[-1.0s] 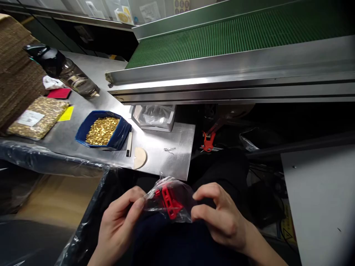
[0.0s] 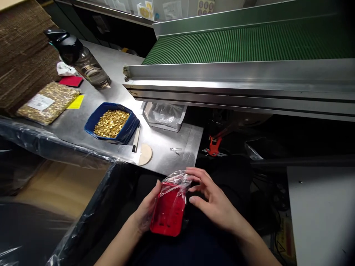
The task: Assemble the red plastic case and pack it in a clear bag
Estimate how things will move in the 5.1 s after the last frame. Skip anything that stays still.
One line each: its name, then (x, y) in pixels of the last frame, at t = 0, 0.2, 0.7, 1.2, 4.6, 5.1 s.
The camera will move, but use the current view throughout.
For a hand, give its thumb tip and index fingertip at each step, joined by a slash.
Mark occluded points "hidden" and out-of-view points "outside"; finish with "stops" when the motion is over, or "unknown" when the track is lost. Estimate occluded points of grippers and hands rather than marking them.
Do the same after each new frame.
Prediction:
red plastic case in clear bag: (169, 208) (173, 212) (175, 196) (184, 205) (100, 173) (100, 173)
left hand: (161, 181)/(181, 192) (168, 184)/(184, 197) (183, 217)/(179, 180) (188, 214)/(189, 191) (99, 134)/(103, 135) (109, 118)/(105, 122)
right hand: (190, 197)/(185, 173) (186, 202)/(177, 183) (186, 186)/(184, 190) (193, 196)/(193, 197) unknown

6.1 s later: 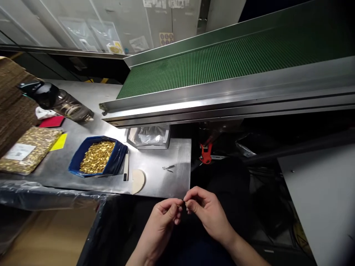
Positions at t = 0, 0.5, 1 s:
small brass inserts: (183, 202) (177, 209) (183, 213)
left hand: (179, 204)/(182, 204) (178, 209)/(179, 208) (183, 215)/(184, 216)
right hand: (184, 202)/(183, 204) (186, 207)/(184, 204) (185, 214)/(187, 213)

